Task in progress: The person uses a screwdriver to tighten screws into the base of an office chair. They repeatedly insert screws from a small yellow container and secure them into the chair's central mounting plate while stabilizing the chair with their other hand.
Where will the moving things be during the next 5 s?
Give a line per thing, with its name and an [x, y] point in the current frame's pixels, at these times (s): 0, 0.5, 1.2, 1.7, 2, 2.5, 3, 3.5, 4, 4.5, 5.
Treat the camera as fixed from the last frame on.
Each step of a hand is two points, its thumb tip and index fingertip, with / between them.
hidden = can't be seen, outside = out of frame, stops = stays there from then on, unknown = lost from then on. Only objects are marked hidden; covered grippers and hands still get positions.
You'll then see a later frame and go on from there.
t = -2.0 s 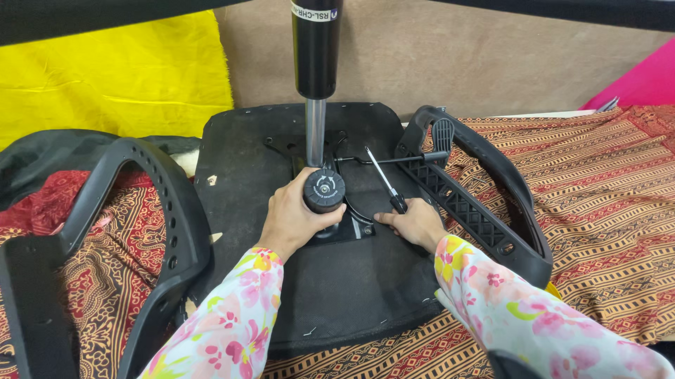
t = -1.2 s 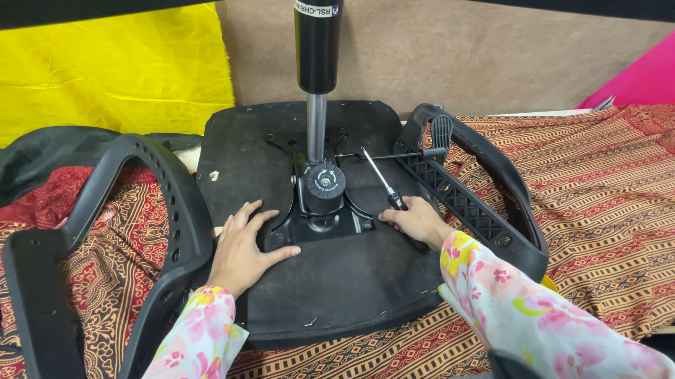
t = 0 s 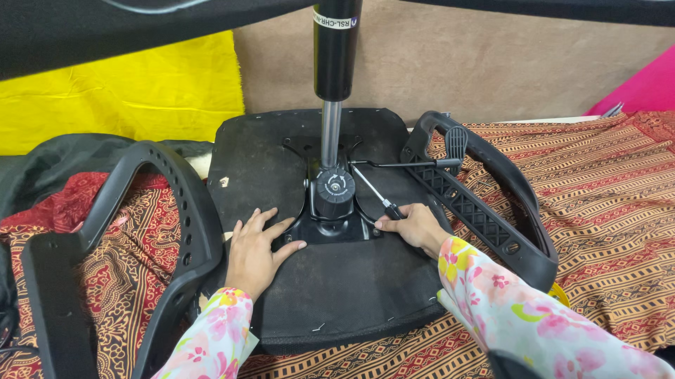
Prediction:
black-handled screwdriver: [388, 206] [388, 207] [392, 211] [398, 218] stops
black plastic armrest: [481, 208] [481, 208] [481, 208] [481, 208] [481, 198] [483, 196] [500, 191] [505, 205] stops
small yellow container of screws: [558, 296] [558, 296] [558, 296] [558, 296] [558, 296] [558, 296] [558, 296] [539, 289] [530, 288] [455, 255] [402, 282]
left hand: [303, 245]/[290, 220] [302, 246]/[289, 220] [304, 247]/[286, 222] [303, 239]/[278, 211] [304, 236]/[278, 209] [301, 234]/[277, 209] [299, 234]/[276, 209] [300, 236]/[276, 211] stops
right hand: [378, 225]/[382, 225] [378, 226]/[383, 225] [385, 227]/[396, 220] [441, 241]/[448, 224] [511, 251]/[536, 235] [508, 257]/[531, 220] [545, 247]/[561, 212] [524, 275]/[586, 266] [505, 294]/[552, 272] [431, 272]/[466, 219] [385, 306]/[404, 246]

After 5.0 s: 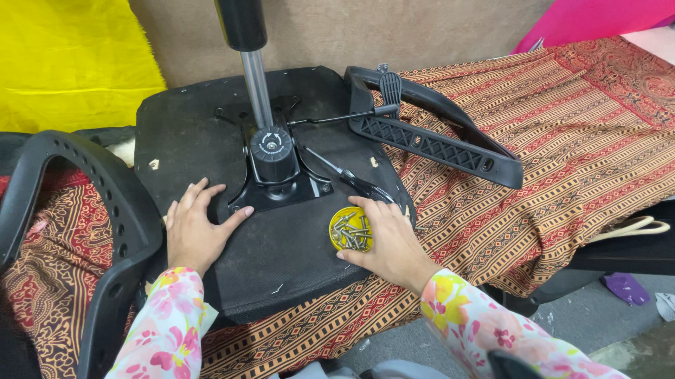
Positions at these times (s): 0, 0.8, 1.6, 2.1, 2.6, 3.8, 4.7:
black-handled screwdriver: [350, 178] [350, 178] [350, 178] [350, 178] [350, 178] [328, 167] [380, 148]
left hand: [250, 212]/[221, 189] [251, 214]/[224, 188] [235, 206]/[231, 208] [236, 204]/[231, 207] [233, 204]/[229, 206] [237, 205]/[224, 202] [239, 203]/[229, 198]
right hand: [341, 257]/[352, 198] [424, 229]/[426, 225] [336, 191]/[331, 182] [332, 194]/[328, 186] [327, 196]/[325, 190] [338, 176]/[332, 170] [389, 157]/[398, 137]

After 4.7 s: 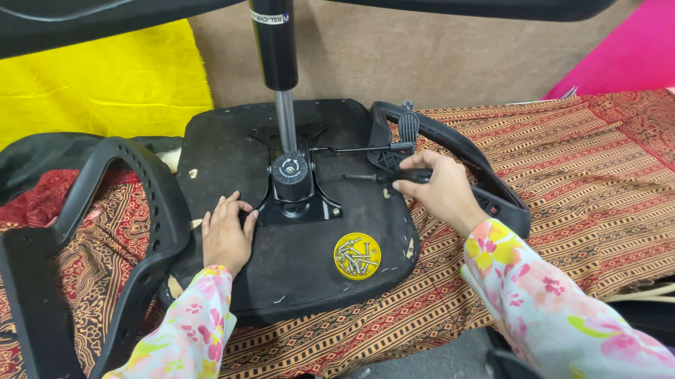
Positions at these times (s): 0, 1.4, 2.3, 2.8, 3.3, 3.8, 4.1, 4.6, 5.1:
black-handled screwdriver: [388, 177] [292, 197] [258, 187] [285, 179] [303, 182] [297, 185] [299, 188] [293, 191] [279, 191]
right hand: [395, 186]/[406, 168] [345, 176]/[369, 161] [330, 206]/[327, 183] [329, 162]/[349, 149] [354, 156]/[359, 153] [349, 155]/[350, 144] [340, 151]/[352, 148] [331, 150]/[348, 148] [327, 134]/[334, 141]

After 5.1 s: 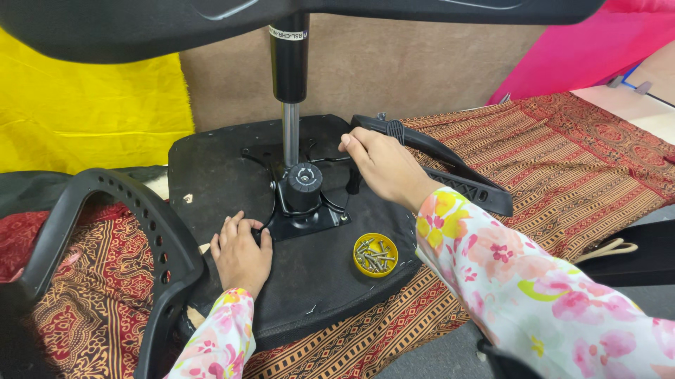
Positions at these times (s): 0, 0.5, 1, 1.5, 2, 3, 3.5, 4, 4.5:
right hand: [348, 141]/[348, 148] [350, 146]/[344, 141] [345, 145]/[335, 137] [354, 156]/[342, 142] [357, 149]/[358, 141] [365, 156]/[368, 159] [359, 155]/[359, 153] [358, 159]/[352, 157] [358, 162]/[359, 157]

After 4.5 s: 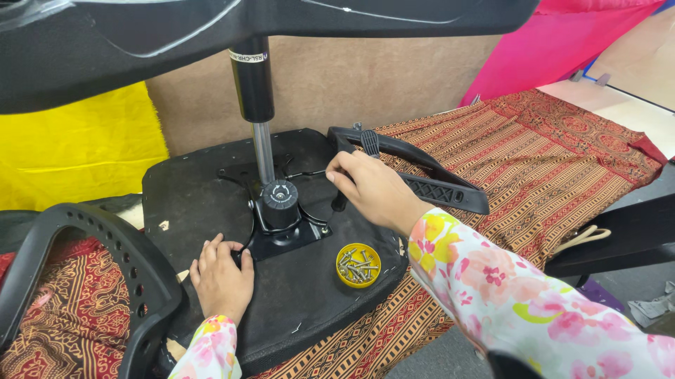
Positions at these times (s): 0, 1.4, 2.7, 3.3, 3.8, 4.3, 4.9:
right hand: [333, 177]/[334, 172] [328, 176]/[327, 175] [328, 180]/[326, 172] [334, 173]/[335, 174] [333, 172]/[334, 168] [328, 173]/[323, 163] [334, 173]/[324, 146]

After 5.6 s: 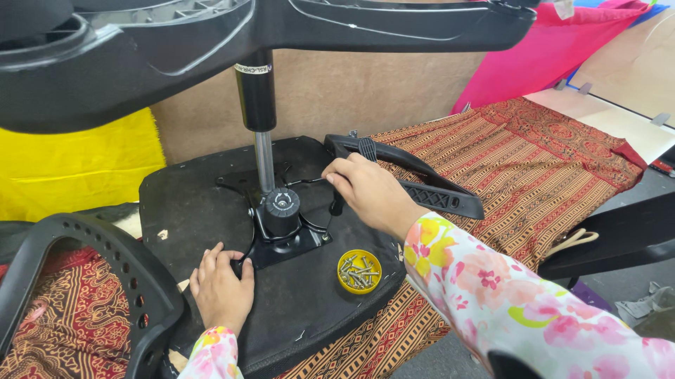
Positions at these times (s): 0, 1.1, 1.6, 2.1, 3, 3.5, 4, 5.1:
black-handled screwdriver: [336, 205] [339, 206] [338, 204] [335, 208] [339, 205] [349, 211] [354, 198] [361, 222]
left hand: [249, 262]/[239, 257] [248, 262]/[240, 259] [248, 262]/[240, 257] [248, 261]/[240, 256] [249, 261]/[241, 254] [249, 257]/[236, 247] [350, 263]/[350, 258] [257, 261]/[253, 253]
right hand: [336, 183]/[333, 177] [336, 182]/[338, 175] [335, 179]/[330, 167] [333, 181]/[329, 159] [334, 182]/[332, 159] [348, 201]/[364, 195] [357, 188]/[370, 179] [376, 245]/[370, 245]

